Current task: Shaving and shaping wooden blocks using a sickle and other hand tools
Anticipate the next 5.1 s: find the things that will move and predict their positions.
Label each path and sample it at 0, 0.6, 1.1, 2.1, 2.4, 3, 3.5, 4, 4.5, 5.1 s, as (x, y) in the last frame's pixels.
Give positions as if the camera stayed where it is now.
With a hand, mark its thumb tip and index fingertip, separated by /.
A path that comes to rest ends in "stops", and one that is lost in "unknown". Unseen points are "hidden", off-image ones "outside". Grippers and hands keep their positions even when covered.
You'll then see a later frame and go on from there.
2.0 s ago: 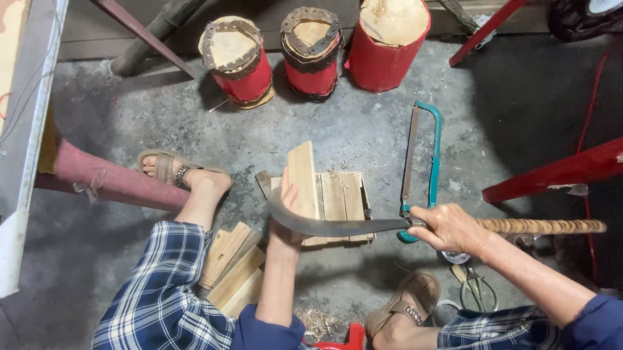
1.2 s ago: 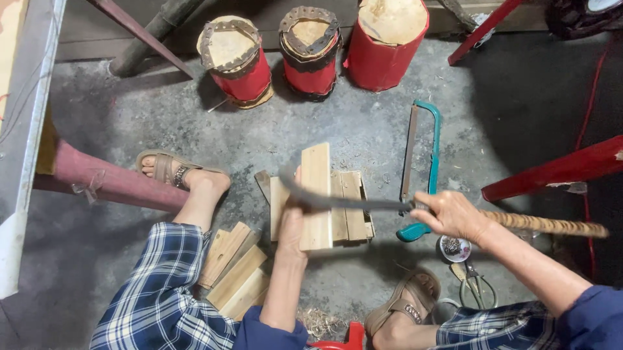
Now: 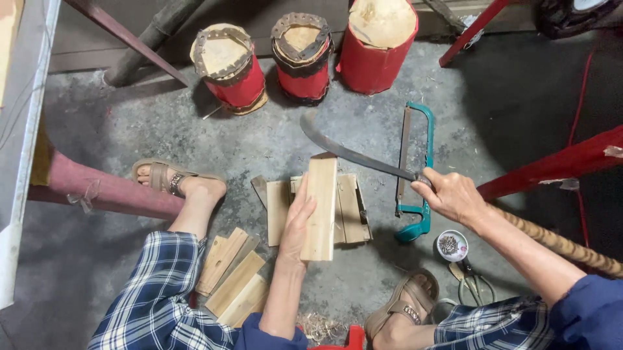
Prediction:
long sickle with ridged wooden handle: (403, 174) (388, 179) (384, 184) (394, 171) (416, 151) (439, 139) (393, 187) (384, 214) (397, 186) (391, 194)
pale wooden slat: (320, 208) (343, 201) (350, 199) (351, 207) (366, 222) (367, 225) (321, 204) (313, 198) (321, 205) (315, 205)
left hand: (316, 197)/(304, 176) (327, 195)/(305, 174) (336, 192)/(312, 170) (346, 198)/(335, 172) (361, 211)/(356, 178) (362, 213)/(371, 191) (319, 193)/(333, 205) (318, 197)/(336, 189) (318, 199)/(340, 186) (316, 200)/(332, 200)
right hand: (414, 186)/(431, 186) (376, 212)/(386, 205) (380, 206)/(389, 211) (385, 193)/(391, 188) (392, 177)/(395, 161) (410, 160)/(419, 173) (404, 197)/(415, 197) (397, 220)/(404, 214) (410, 200)/(421, 198) (402, 209)/(412, 201)

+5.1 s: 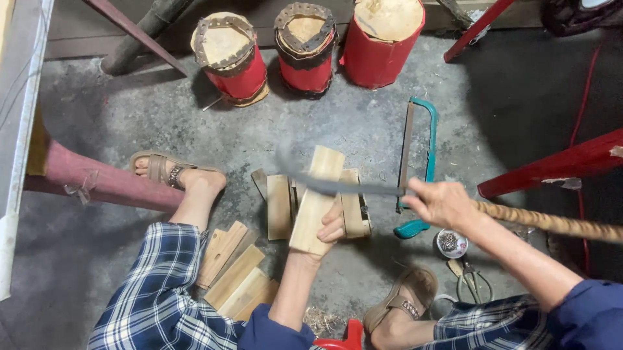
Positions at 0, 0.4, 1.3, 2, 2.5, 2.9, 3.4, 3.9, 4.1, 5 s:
long sickle with ridged wooden handle: (393, 192) (401, 169) (393, 196) (386, 216) (392, 208) (408, 170) (408, 175) (395, 200) (395, 203) (394, 197)
pale wooden slat: (317, 201) (320, 203) (322, 203) (308, 193) (315, 198) (314, 198) (304, 192) (308, 196) (305, 196) (313, 199)
left hand: (318, 196)/(334, 197) (316, 197)/(329, 207) (313, 205)/(328, 217) (301, 202)/(321, 205) (310, 195)/(323, 205) (296, 184)/(325, 201) (298, 189)/(294, 177) (309, 204)/(310, 197) stops
right hand: (404, 207)/(414, 198) (412, 186)/(428, 185) (406, 203)/(421, 200) (399, 221)/(409, 213) (406, 213)/(418, 205) (422, 181)/(436, 185) (420, 186)/(433, 188) (410, 208)/(422, 204) stops

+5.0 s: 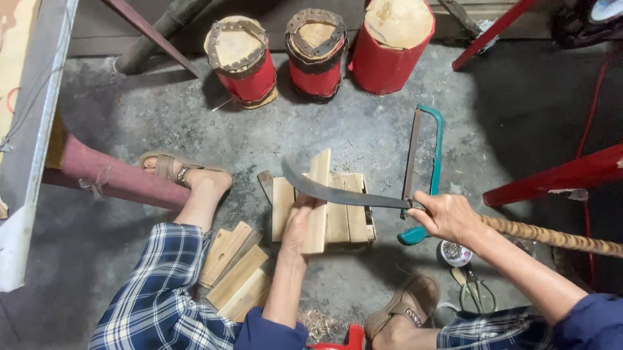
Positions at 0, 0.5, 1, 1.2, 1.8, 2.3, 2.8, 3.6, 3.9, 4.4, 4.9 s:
long sickle with ridged wooden handle: (397, 203) (396, 203) (403, 193) (400, 204) (406, 184) (400, 200) (409, 183) (417, 180) (414, 183) (407, 187) (425, 195)
pale wooden slat: (316, 202) (317, 205) (326, 204) (321, 204) (326, 213) (323, 206) (325, 214) (320, 210) (312, 207) (303, 208) (300, 201)
left hand: (312, 204)/(316, 199) (313, 204)/(312, 204) (321, 205)/(319, 207) (319, 205)/(319, 202) (323, 203)/(326, 189) (321, 207)/(320, 200) (327, 206)/(325, 190) (306, 203)/(344, 186) (296, 195)/(334, 199) (307, 197)/(304, 196) (328, 208)/(297, 192)
right hand: (410, 214)/(422, 209) (410, 213)/(425, 209) (411, 208)/(428, 204) (407, 214)/(425, 211) (413, 200)/(430, 199) (410, 208)/(427, 206) (421, 191)/(438, 195) (427, 189)/(440, 197) (425, 190)/(438, 200) (410, 200)/(423, 206) (421, 209)/(432, 216)

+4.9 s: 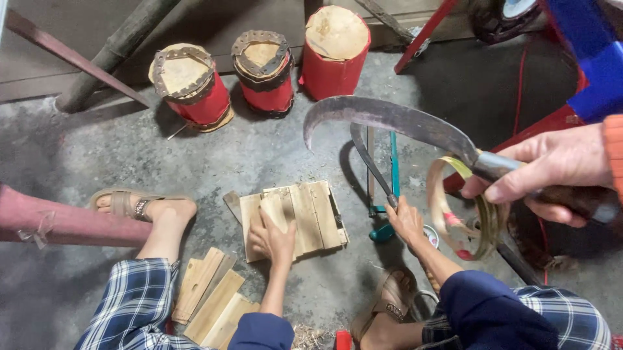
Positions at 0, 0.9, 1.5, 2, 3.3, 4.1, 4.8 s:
long sickle with ridged wooden handle: (387, 192) (378, 195) (379, 188) (427, 139) (401, 140) (411, 139) (409, 142)
pale wooden slat: (270, 216) (264, 233) stops
greenish bamboo hoops: (482, 206) (437, 201) (328, 207) (292, 210) (298, 199) (258, 214) (297, 218)
tan bamboo hoop with red tie: (458, 209) (415, 203) (359, 201) (308, 204) (389, 171) (395, 167) (390, 169)
left hand: (297, 218)/(264, 208) (483, 216)/(500, 203) (376, 229)/(384, 229) (336, 234)/(335, 220) (266, 194)/(277, 190) (279, 196)/(291, 200) (303, 213)/(287, 196)
right hand: (386, 205)/(398, 210) (463, 180)/(468, 191) (376, 200)/(390, 201) (419, 158)/(430, 156) (392, 173)/(396, 166) (402, 167)/(405, 167) (400, 168)/(402, 169)

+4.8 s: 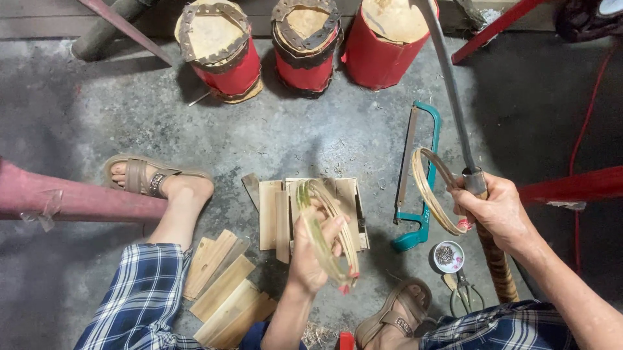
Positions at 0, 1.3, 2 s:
long sickle with ridged wooden handle: (469, 163) (383, 236) (386, 223)
greenish bamboo hoops: (327, 233) (355, 289) (365, 285)
tan bamboo hoop with red tie: (440, 192) (359, 282) (372, 283)
left hand: (334, 226)/(317, 201) (366, 238)/(371, 235) (373, 242)/(372, 232)
right hand: (451, 191)/(453, 192) (393, 254)/(403, 249) (394, 253)/(394, 249)

